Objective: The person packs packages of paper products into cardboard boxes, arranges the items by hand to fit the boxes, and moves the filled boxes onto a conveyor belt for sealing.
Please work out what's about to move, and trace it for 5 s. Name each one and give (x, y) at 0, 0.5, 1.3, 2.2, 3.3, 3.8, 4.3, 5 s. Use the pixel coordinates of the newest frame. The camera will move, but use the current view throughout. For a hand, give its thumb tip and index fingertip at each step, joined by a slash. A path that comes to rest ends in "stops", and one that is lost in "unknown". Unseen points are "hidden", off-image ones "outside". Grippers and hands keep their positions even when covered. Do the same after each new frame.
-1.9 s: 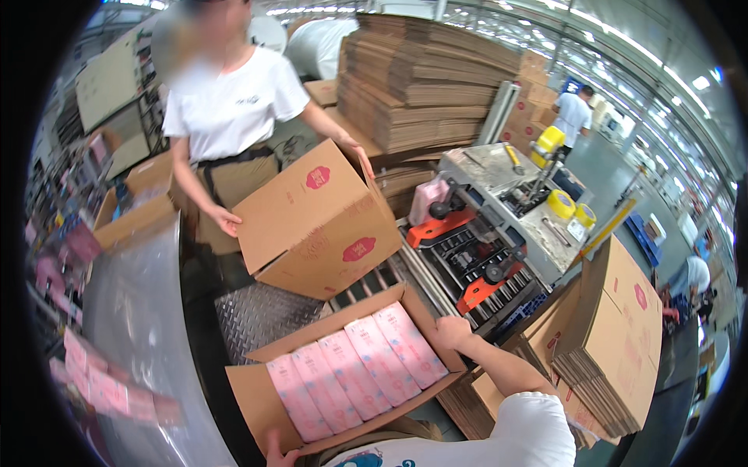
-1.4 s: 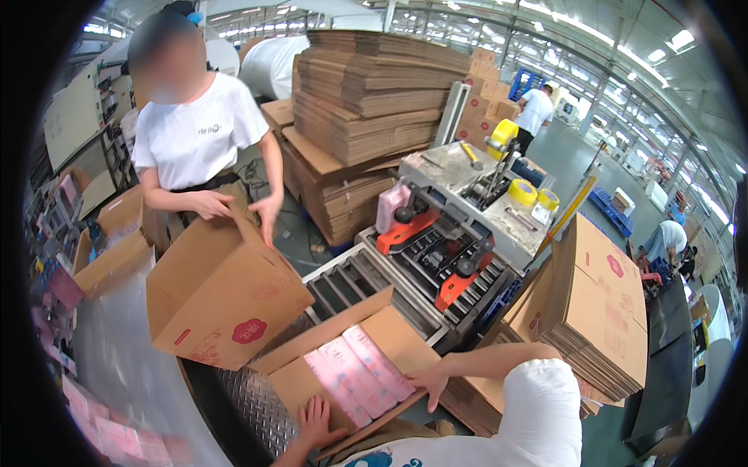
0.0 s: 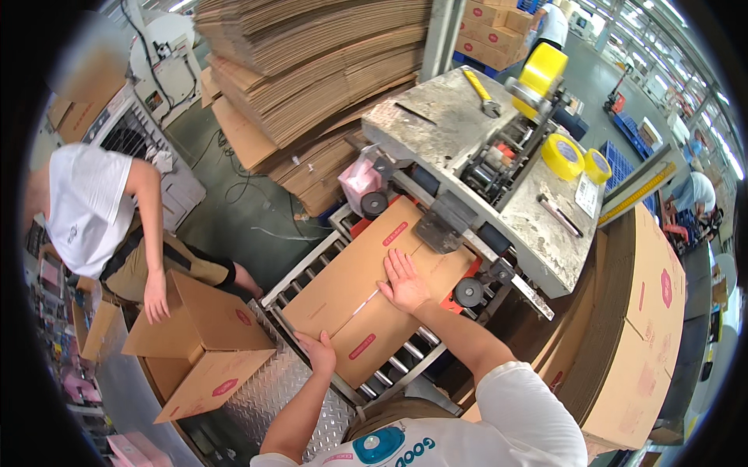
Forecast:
cardboard box filled with pink packs: (374, 292) (694, 297) stops
brown cardboard box with red logo: (640, 321) (640, 321) (646, 339) hidden (282, 451) (281, 456) (303, 456) (269, 432)
left hand: (326, 332)/(294, 331) (479, 411)/(495, 384) unknown
right hand: (383, 282)/(391, 257) (425, 368)/(426, 355) (598, 409)/(608, 390) unknown

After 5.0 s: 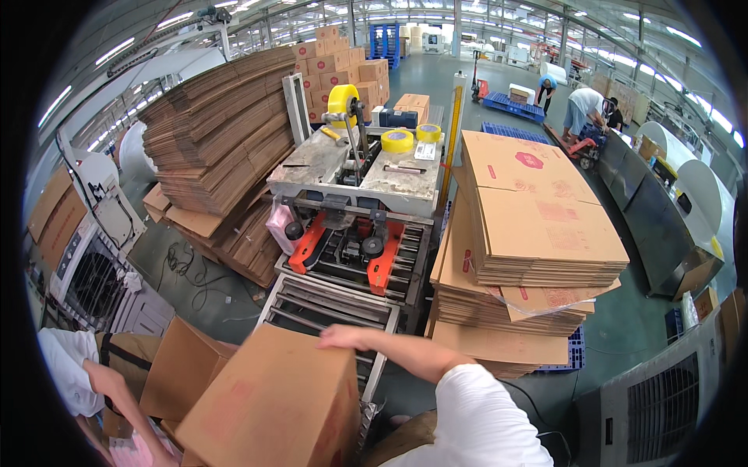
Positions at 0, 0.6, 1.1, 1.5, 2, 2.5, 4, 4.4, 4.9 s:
brown cardboard box with red logo: (278, 403) (298, 412) (316, 387) (290, 445) outside outside (288, 437) (299, 437) (301, 433)
right hand: (319, 348)/(325, 351) (319, 393)/(306, 365) (350, 336)/(351, 337) (317, 394)/(316, 386) (250, 437)/(234, 424) outside (282, 371)/(263, 346) (292, 368)/(271, 345) (295, 366)/(273, 343)

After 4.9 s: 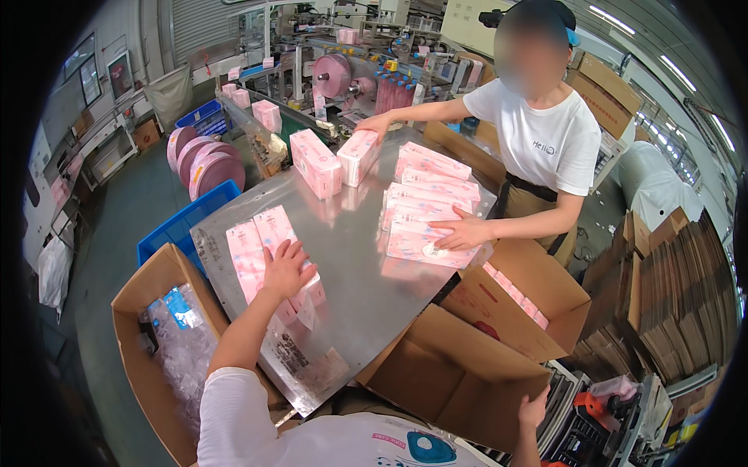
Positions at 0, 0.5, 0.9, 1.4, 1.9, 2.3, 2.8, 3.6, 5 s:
pink tissue pack: (249, 264) (238, 261) (240, 250) (234, 246) (229, 247) (234, 265) (243, 276) (414, 367) hidden
pink tissue pack: (288, 255) (274, 245) (273, 230) (265, 228) (261, 237) (263, 246) (280, 268) (441, 382) hidden
pink tissue pack: (316, 163) (316, 163) (317, 168) (274, 206) (274, 206) (274, 206) (306, 243) (476, 390) hidden
pink tissue pack: (267, 114) (267, 114) (267, 114) (283, 151) (322, 213) (322, 213) (351, 250) (488, 404) hidden
pink tissue pack: (241, 98) (241, 98) (241, 98) (241, 98) (241, 98) (295, 154) (357, 211) (522, 406) hidden
left hand: (313, 270)/(305, 259) (300, 273)/(291, 249) (289, 276)/(282, 245) (278, 271)/(275, 238) (263, 284)/(262, 246) (226, 252)/(227, 256) (239, 259)/(249, 266) (399, 385)/(399, 378) (204, 352)/(194, 341)
right hand: (526, 398)/(552, 385) (501, 376)/(520, 357) (332, 219)/(334, 191) (306, 182)/(311, 153) (324, 206)/(326, 182) (336, 185)/(346, 162) (387, 232)/(384, 247) (489, 444)/(496, 436) (435, 358)/(448, 358)

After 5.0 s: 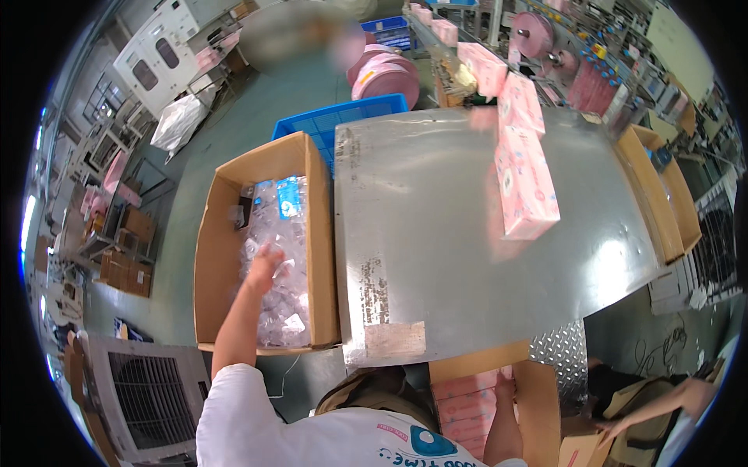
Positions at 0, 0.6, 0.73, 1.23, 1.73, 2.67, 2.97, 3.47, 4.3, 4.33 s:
small clear plastic packet: (267, 259) (482, 329) (529, 392) hidden hidden hidden hidden hidden hidden hidden
pink tissue pack: (526, 183) (526, 183) (526, 183) (526, 183) (524, 189) (428, 119) (447, 90) (433, 158) (445, 147) (446, 149)
pink tissue pack: (520, 105) (520, 105) (520, 105) (520, 105) (520, 105) (397, 97) (420, 80) (400, 135) (392, 162) (392, 163)
pink tissue pack: hidden hidden hidden (470, 31) (470, 31) (470, 31) (485, 104) (473, 162) (471, 191) (471, 193)
pink tissue pack: hidden (498, 59) (498, 59) (498, 59) (498, 59) (498, 59) (510, 105) (505, 171) (518, 168) (519, 173)
pink tissue pack: (482, 68) (482, 68) (482, 68) (482, 68) (482, 68) (482, 68) (545, 124) (544, 207) (547, 224) (547, 228)
left hand: (289, 252)/(286, 236) (480, 336)/(496, 308) (512, 404)/(531, 385) (275, 233)/(280, 226) (462, 137)/(460, 126) (413, 153)/(402, 134) (437, 110)/(428, 103) (394, 240)/(400, 192) (388, 174)/(391, 183) (390, 174)/(393, 183)
right hand: (501, 376)/(511, 382) (511, 383)/(521, 370) (522, 396)/(531, 389) (501, 418)/(514, 413) (519, 212)/(542, 181) (464, 106)/(475, 98) (521, 116)/(536, 105) (506, 247)/(526, 211) (546, 226)/(538, 234) (547, 229)/(538, 238)

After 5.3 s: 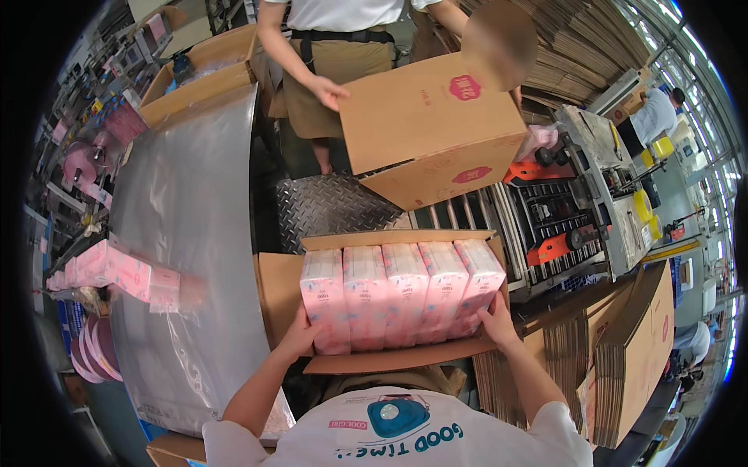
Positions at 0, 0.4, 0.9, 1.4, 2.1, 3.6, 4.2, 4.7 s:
brown cardboard box with red logo: (392, 306) (392, 306) (392, 306) (429, 289) (431, 284) (590, 200) (611, 239) (611, 239)
brown cardboard box with red logo: (643, 350) (643, 350) (643, 350) (643, 350) (643, 350) (643, 350) (646, 354) (688, 370)
pink tissue pack: (366, 295) (368, 298) (508, 299) (508, 299) (508, 299) hidden hidden hidden
pink tissue pack: (442, 291) (435, 292) (544, 284) (544, 284) (544, 284) hidden hidden hidden
pink tissue pack: (478, 286) (464, 295) (462, 292) (462, 292) hidden hidden hidden hidden
left hand: (325, 324)/(321, 299) (357, 306)/(344, 263) (315, 344)/(309, 331) (322, 330)/(295, 317) (352, 219)/(348, 219) (456, 294)/(446, 287) (358, 310)/(354, 311) (334, 333)/(331, 329)
right hand: (481, 312)/(491, 291) (413, 280)/(438, 249) (489, 288)/(502, 276) (508, 284)/(518, 286) (473, 296)/(501, 265) (546, 253)/(547, 245) (609, 363)/(620, 347) unknown

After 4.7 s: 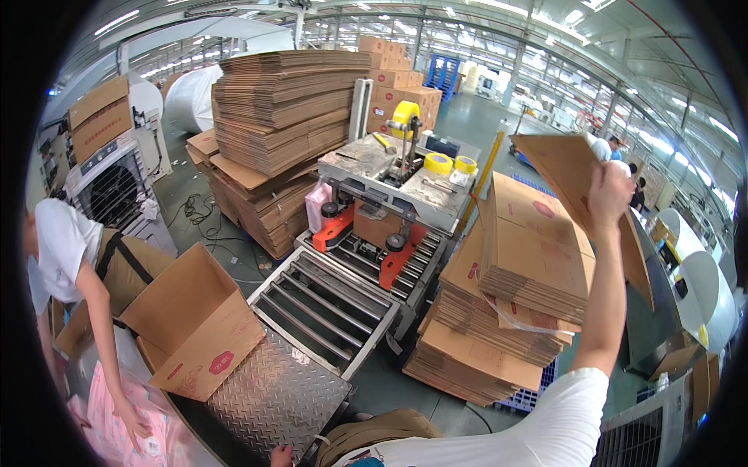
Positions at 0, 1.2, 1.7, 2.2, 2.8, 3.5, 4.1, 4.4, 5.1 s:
brown cardboard box with red logo: (584, 204) (285, 376) (278, 348) (291, 370) (295, 378) (290, 360) (277, 376) (297, 367) (274, 406)
left hand: (292, 448)/(290, 447) (261, 415)/(237, 400) (293, 415)/(289, 426) (306, 394)/(299, 391) (269, 411)/(241, 397) (235, 447)/(242, 433) (271, 453)/(265, 454) (282, 448)/(279, 452) outside
right hand: (596, 167)/(603, 171) (323, 290)/(327, 282) (331, 271)/(340, 262) (388, 365)/(370, 366) (325, 295)/(319, 302) (319, 311)/(321, 317) (339, 315)/(340, 311) (375, 305)/(371, 308) (325, 336)/(326, 338)

